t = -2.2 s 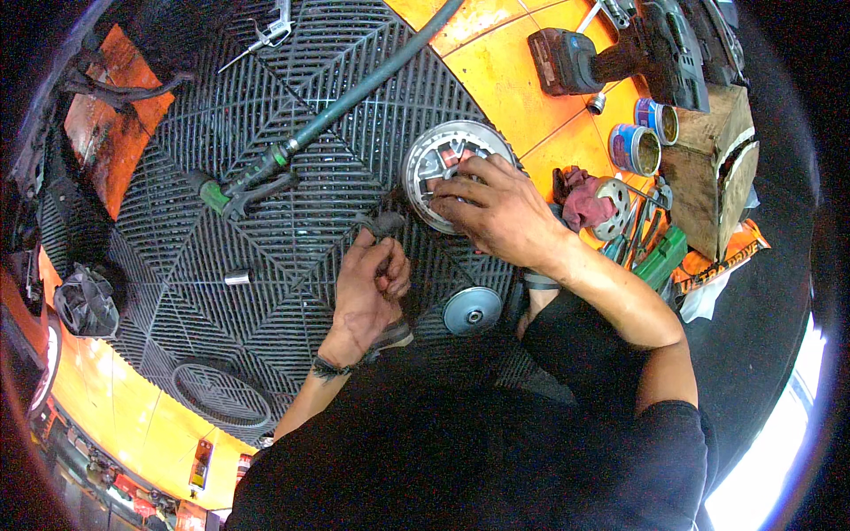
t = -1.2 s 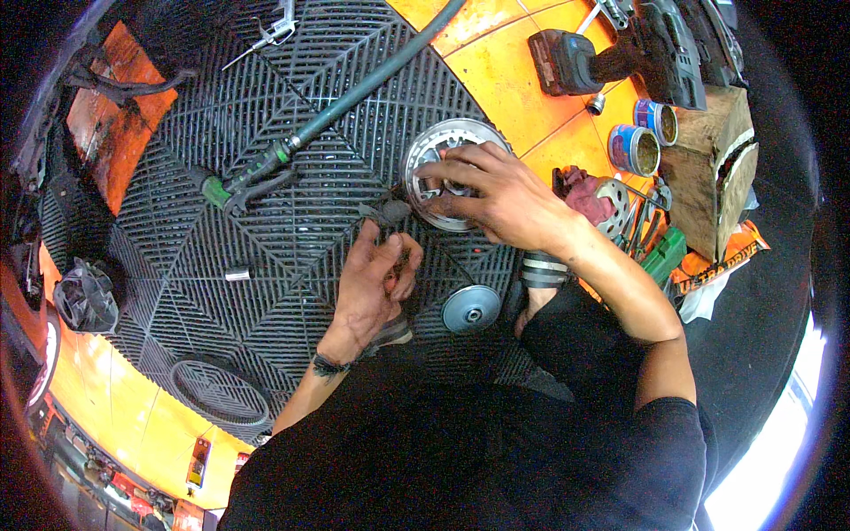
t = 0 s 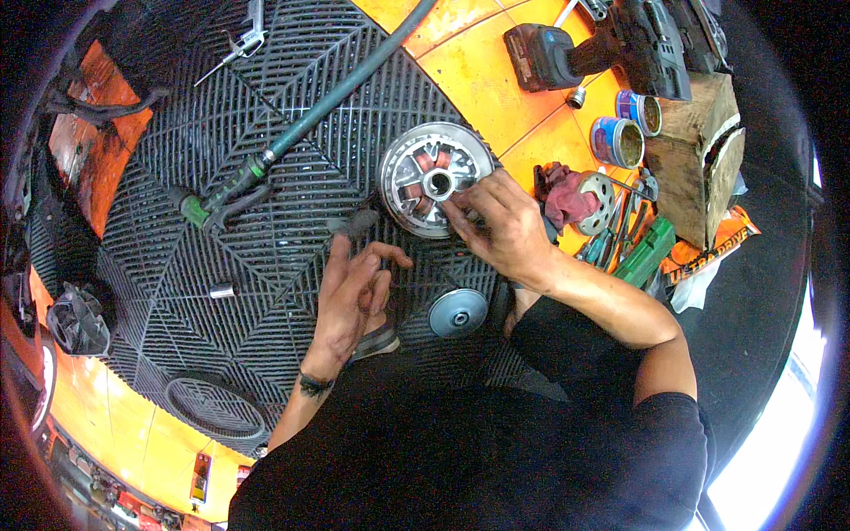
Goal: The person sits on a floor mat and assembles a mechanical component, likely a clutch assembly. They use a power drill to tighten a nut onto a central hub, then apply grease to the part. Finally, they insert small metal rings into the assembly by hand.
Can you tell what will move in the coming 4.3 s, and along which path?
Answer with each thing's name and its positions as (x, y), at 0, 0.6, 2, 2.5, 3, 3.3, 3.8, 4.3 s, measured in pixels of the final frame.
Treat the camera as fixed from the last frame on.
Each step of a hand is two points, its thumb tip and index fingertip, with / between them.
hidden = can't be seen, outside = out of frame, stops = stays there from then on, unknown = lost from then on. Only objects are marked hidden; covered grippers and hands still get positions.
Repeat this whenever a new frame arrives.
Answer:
red roller weight: (364, 300) (388, 267) hidden hidden hidden hidden hidden hidden
left hand: (367, 247)/(369, 235) (350, 248)/(377, 236) (417, 220)/(383, 157) (415, 212)/(387, 152) (420, 214)/(392, 151) (440, 231)/(393, 152) (434, 220)/(393, 146) (424, 221)/(387, 146)
right hand: (451, 210)/(464, 206) (414, 292)/(390, 273) (640, 173)/(646, 155) (627, 180)/(626, 164) (628, 170)/(626, 162) (606, 153)/(606, 152) (631, 158)/(639, 154) (632, 193)/(642, 170)

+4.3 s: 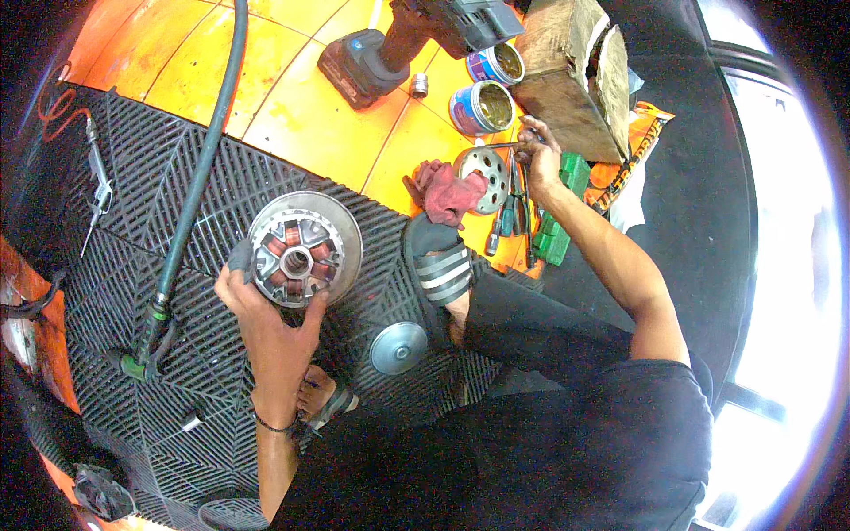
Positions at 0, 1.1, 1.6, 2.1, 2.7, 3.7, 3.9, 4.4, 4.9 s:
silver variator pulley with red rollers: (296, 260) (296, 261) (296, 261) (296, 260) (298, 260) (298, 253) (296, 254) (292, 264) (269, 310)
left hand: (312, 293)/(242, 247) (312, 293)/(241, 248) (312, 293)/(241, 249) (316, 291)/(244, 251) (328, 289)/(249, 258) (336, 290)/(268, 245) (325, 287)/(265, 243) (329, 290)/(258, 244) (297, 314)/(188, 302)
right hand: (521, 148)/(522, 121) (527, 147)/(519, 116) (530, 141)/(526, 118) (530, 91)/(503, 94) (371, 248)/(364, 217) (318, 324)/(283, 276) (317, 321)/(283, 275) (304, 220)/(303, 160) (273, 296)/(266, 186)

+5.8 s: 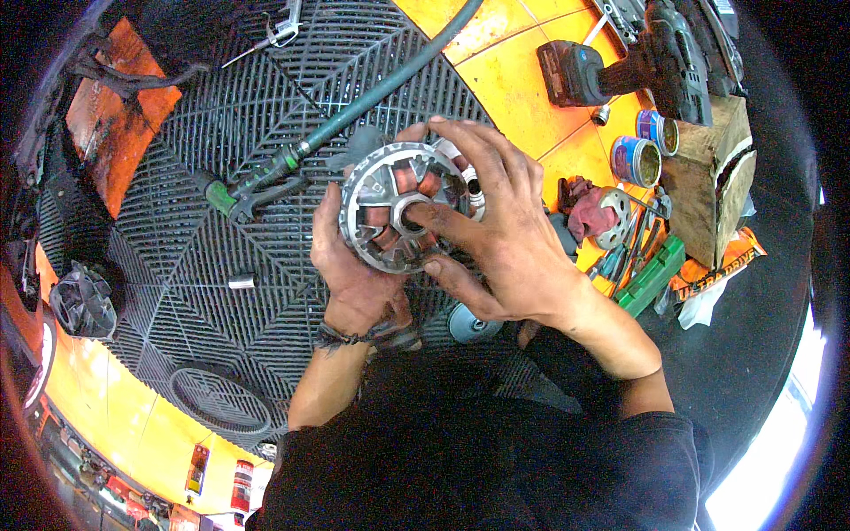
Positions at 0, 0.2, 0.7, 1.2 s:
left hand: (322, 182)/(398, 148) (318, 190)/(386, 134) (327, 176)/(393, 140) (340, 173)/(406, 161)
right hand: (441, 263)/(435, 216) (412, 278)/(410, 216) (474, 186)/(449, 161) (432, 196)/(420, 106)

